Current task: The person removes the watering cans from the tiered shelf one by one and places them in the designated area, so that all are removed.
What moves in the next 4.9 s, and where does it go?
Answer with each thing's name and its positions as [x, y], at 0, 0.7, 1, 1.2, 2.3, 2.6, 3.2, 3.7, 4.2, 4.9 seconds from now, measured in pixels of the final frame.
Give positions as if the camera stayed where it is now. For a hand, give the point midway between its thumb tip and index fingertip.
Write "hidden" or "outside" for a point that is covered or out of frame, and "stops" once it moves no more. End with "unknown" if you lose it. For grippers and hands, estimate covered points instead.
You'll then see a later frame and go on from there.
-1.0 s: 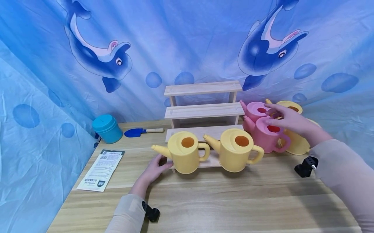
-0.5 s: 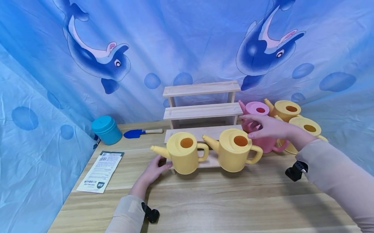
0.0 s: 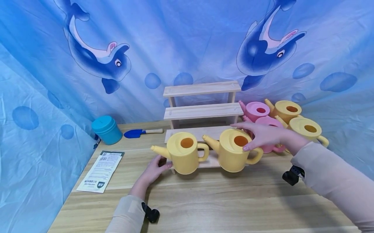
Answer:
yellow watering can: [234, 150] [234, 150] [236, 151] [239, 151] [268, 150] [276, 153] [276, 156] [270, 157] stops
right hand: [235, 138] [233, 140] [236, 140] [239, 141] [272, 141] [280, 144] [280, 147] [280, 141] [254, 135] [213, 137]

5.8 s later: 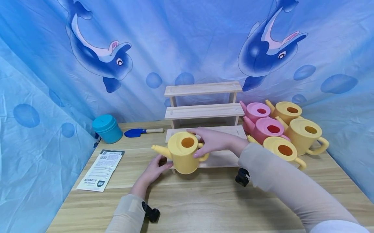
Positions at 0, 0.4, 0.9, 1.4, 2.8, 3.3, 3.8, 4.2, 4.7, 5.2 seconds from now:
yellow watering can: [185, 153] [187, 153] [197, 152] [208, 151] [240, 137] [262, 133] [290, 130] [309, 133] [322, 137] [327, 145]
right hand: [186, 143] [183, 148] [195, 144] [206, 143] [242, 124] [266, 118] [298, 114] [321, 116] [339, 122] [343, 131]

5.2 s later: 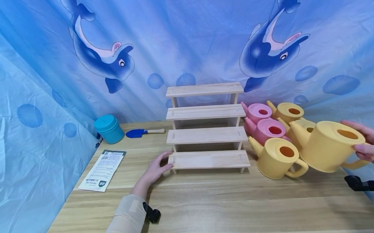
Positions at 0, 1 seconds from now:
yellow watering can: [330, 146] [324, 163]
right hand: [346, 132] [336, 151]

